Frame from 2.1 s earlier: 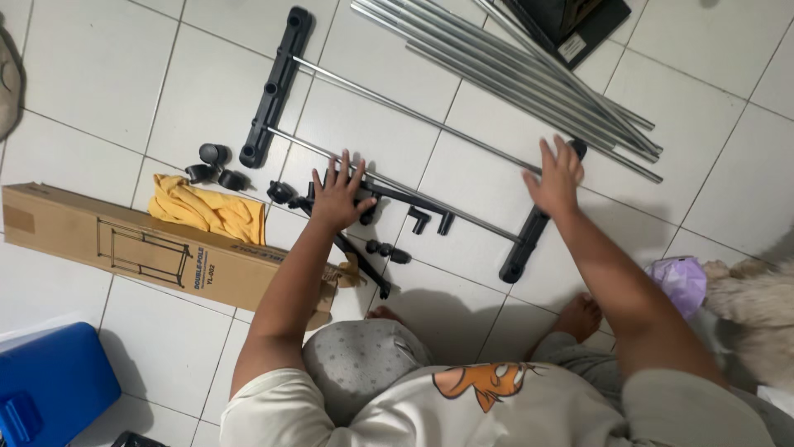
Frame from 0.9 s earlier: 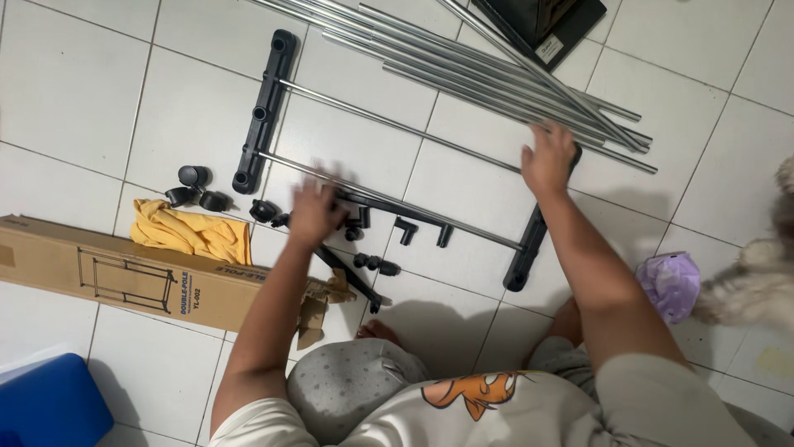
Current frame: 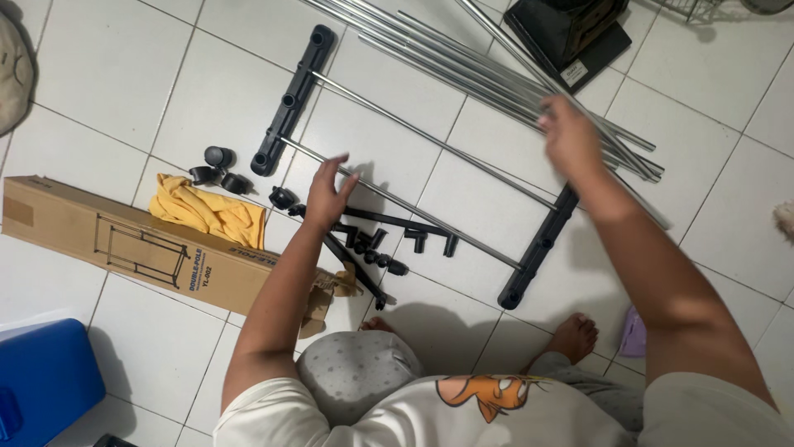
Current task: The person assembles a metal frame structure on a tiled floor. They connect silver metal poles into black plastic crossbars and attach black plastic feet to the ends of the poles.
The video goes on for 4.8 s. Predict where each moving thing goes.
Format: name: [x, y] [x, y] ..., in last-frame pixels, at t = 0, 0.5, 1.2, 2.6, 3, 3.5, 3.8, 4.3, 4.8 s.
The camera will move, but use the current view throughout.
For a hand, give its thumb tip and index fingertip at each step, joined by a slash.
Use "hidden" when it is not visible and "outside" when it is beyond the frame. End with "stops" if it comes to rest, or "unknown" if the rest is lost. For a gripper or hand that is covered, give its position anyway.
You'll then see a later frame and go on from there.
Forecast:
silver metal pole: [555, 86] [555, 86] [483, 1] outside outside outside outside outside outside
short thin silver rod: [564, 139] [502, 127] [489, 119] stops
left hand: [359, 181]/[349, 159] [337, 193]/[326, 164] [331, 188]/[316, 158] [331, 121]/[298, 84] [332, 121]/[298, 85] outside outside outside outside
right hand: [545, 123]/[544, 109] [510, 128]/[515, 116] [550, 74]/[559, 68] outside outside/[267, 0] outside outside outside outside

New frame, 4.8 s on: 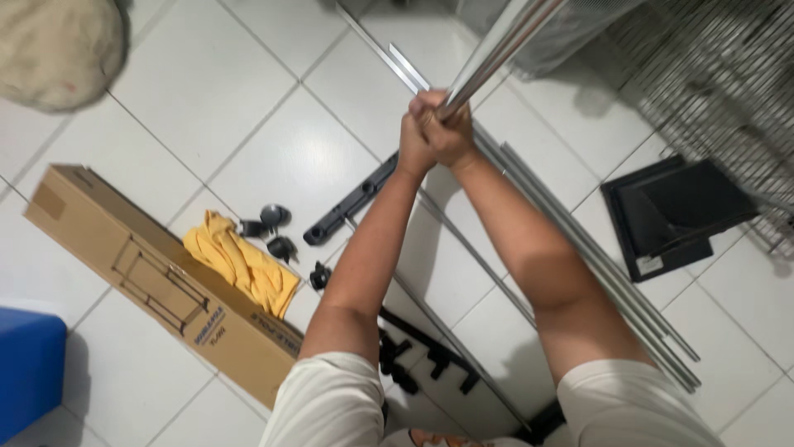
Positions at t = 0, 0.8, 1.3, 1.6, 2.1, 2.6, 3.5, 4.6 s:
rack base of two black crossbars joined by rods: [462, 296] [462, 296] [460, 277] [477, 294] [473, 303] [475, 307] [469, 302] [472, 297]
silver metal pole: [459, 94] [471, 136] [471, 136] [471, 136] [496, 155] [480, 166] [484, 150] [492, 159]
left hand: [447, 113]/[446, 111] [400, 223]/[366, 191] [345, 275]/[328, 241] [361, 264]/[351, 229] [363, 240]/[380, 210] [362, 243]/[381, 214] [361, 241]/[382, 212] [366, 236]/[378, 207]
right hand: [409, 99]/[419, 116] [548, 278]/[562, 246] [552, 370]/[550, 347] [585, 375]/[576, 359] [479, 122]/[481, 157] [438, 157]/[455, 179] [453, 126]/[456, 141] [562, 231]/[566, 225]

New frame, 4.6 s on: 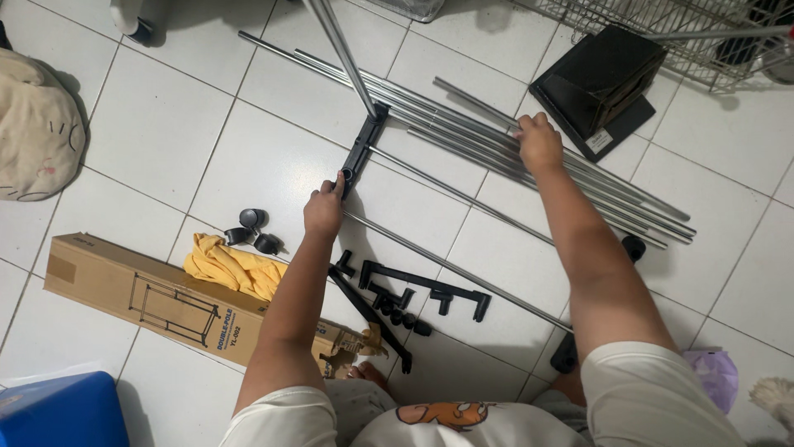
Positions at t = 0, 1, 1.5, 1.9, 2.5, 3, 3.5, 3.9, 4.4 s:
rack base of two black crossbars joined by rods: [471, 238] [463, 239] [465, 238] [476, 229] [476, 229] [476, 229] [476, 229] [481, 218] [480, 227]
silver metal pole: hidden [501, 154] [521, 139] [639, 187] outside [688, 171] [533, 138] [456, 69] [405, 86]
thin silver inner pole: hidden hidden hidden [430, 159] [338, 189] [518, 187] hidden hidden hidden
left hand: [340, 203]/[341, 173] [335, 206]/[339, 174] [334, 198]/[340, 168] [434, 186]/[433, 148] [213, 263]/[214, 262] [392, 164]/[388, 156] [349, 201]/[340, 177] [345, 227]/[334, 199] [349, 220]/[337, 190]
right hand: [519, 135]/[521, 129] [495, 136]/[499, 133] [509, 145]/[511, 136] [596, 186]/[592, 172] outside [671, 175]/[670, 160] [525, 189]/[528, 184] [377, 129]/[378, 124] [357, 140]/[354, 136]

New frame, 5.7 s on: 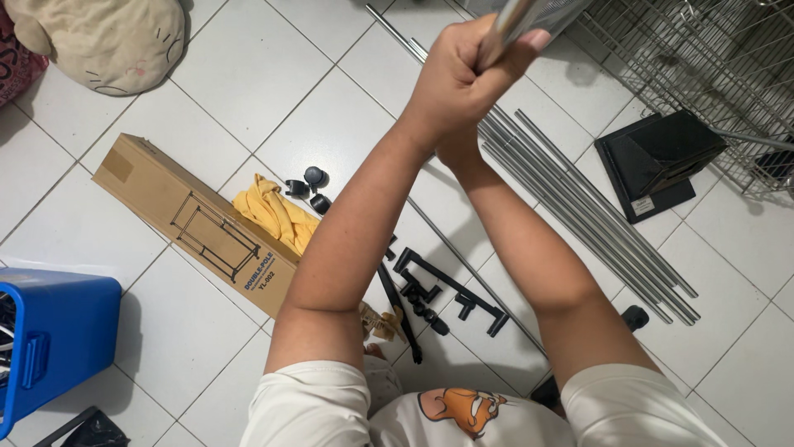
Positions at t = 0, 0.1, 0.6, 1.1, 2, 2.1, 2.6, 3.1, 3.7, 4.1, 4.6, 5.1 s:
silver metal pole: [494, 45] [494, 49] [506, 49] [492, 51] [644, 110] [604, 76] [595, 81] stops
silver metal pole: hidden hidden hidden hidden hidden hidden [573, 211] [567, 220] [676, 292] outside outside outside
thin silver inner pole: hidden hidden hidden hidden hidden hidden hidden hidden [490, 107] [578, 189] [544, 191] hidden
left hand: [540, 48]/[494, 79] [536, 56]/[493, 85] [530, 50]/[501, 78] [497, 42]/[483, 68] [468, 85]/[467, 76] [443, 125]/[420, 89] [395, 201]/[382, 179] [396, 200]/[386, 184] [513, 213]/[498, 193] [589, 182]/[579, 185] [545, 188]/[525, 179] [556, 275]/[577, 233]
right hand: [427, 106]/[438, 80] [429, 112]/[433, 87] [434, 85]/[427, 66] [410, 98]/[409, 71] [552, 208]/[559, 199] [568, 219]/[572, 211] [559, 218]/[571, 212] [539, 207]/[555, 198] [644, 261]/[650, 264] [789, 357]/outside outside [787, 225]/[789, 210]

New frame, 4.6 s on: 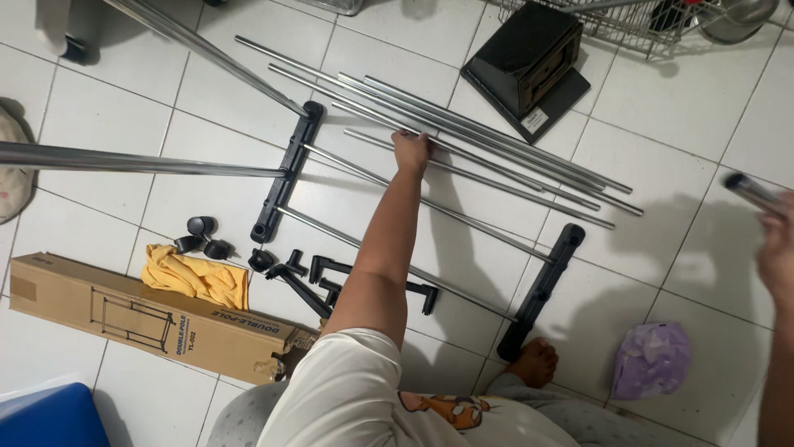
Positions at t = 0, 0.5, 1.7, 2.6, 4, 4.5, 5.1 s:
silver metal pole: [769, 202] [497, 129] [129, 167] [120, 180] [81, 185] [84, 178] [143, 232]
left hand: [425, 134]/[407, 133] [430, 228]/[434, 179] [238, 224]/[239, 216] [239, 203]/[222, 229] [225, 203]/[224, 226] [233, 202]/[226, 226] [290, 250]/[268, 245]
right hand: [729, 213]/[738, 206] [470, 139]/[463, 123] [43, 244]/[49, 218] outside/[58, 244] outside/[36, 241] outside/[46, 232] [563, 252]/[582, 230]

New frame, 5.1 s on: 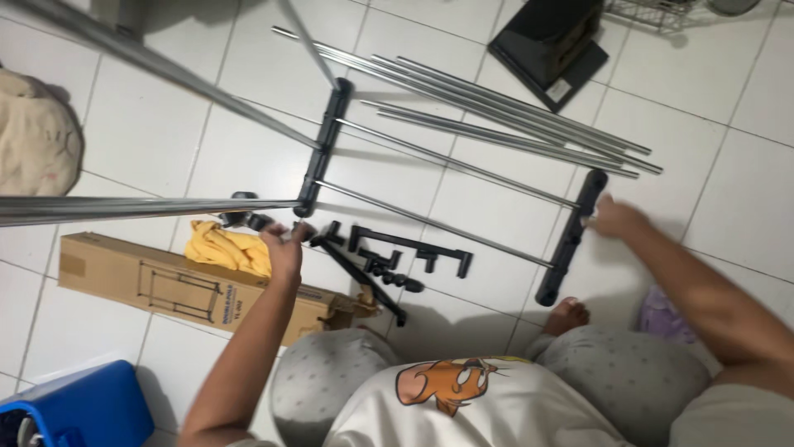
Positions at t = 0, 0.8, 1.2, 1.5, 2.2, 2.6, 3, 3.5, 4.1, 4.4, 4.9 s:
silver metal pole: [478, 104] [478, 104] [478, 104] [478, 104] [481, 117] [528, 138] [620, 171] [741, 138] [685, 89] [693, 116] [693, 114]
short thin silver rod: [506, 144] [506, 144] [490, 133] [483, 124] hidden hidden hidden hidden hidden hidden hidden
thin silver inner pole: hidden hidden hidden hidden hidden [334, 42] [413, 71] [420, 86] [505, 64] stops
left hand: [305, 223]/[284, 219] [445, 248]/[451, 243] [422, 235]/[431, 227] [386, 216]/[392, 210] [399, 212]/[406, 197] [439, 141]/[425, 139] [414, 85]/[418, 87] [421, 106]/[386, 94] [460, 158]/[461, 137] [479, 192]/[481, 172] [509, 177]/[515, 154]
right hand: [574, 219]/[593, 197] [539, 163]/[539, 162] [534, 147]/[540, 141] [523, 144]/[516, 128] [509, 141]/[519, 122] [545, 148]/[548, 137] [644, 185]/[649, 183] [742, 158]/[741, 156] [664, 93]/[655, 113] [666, 115]/[648, 134] [631, 125]/[624, 144]

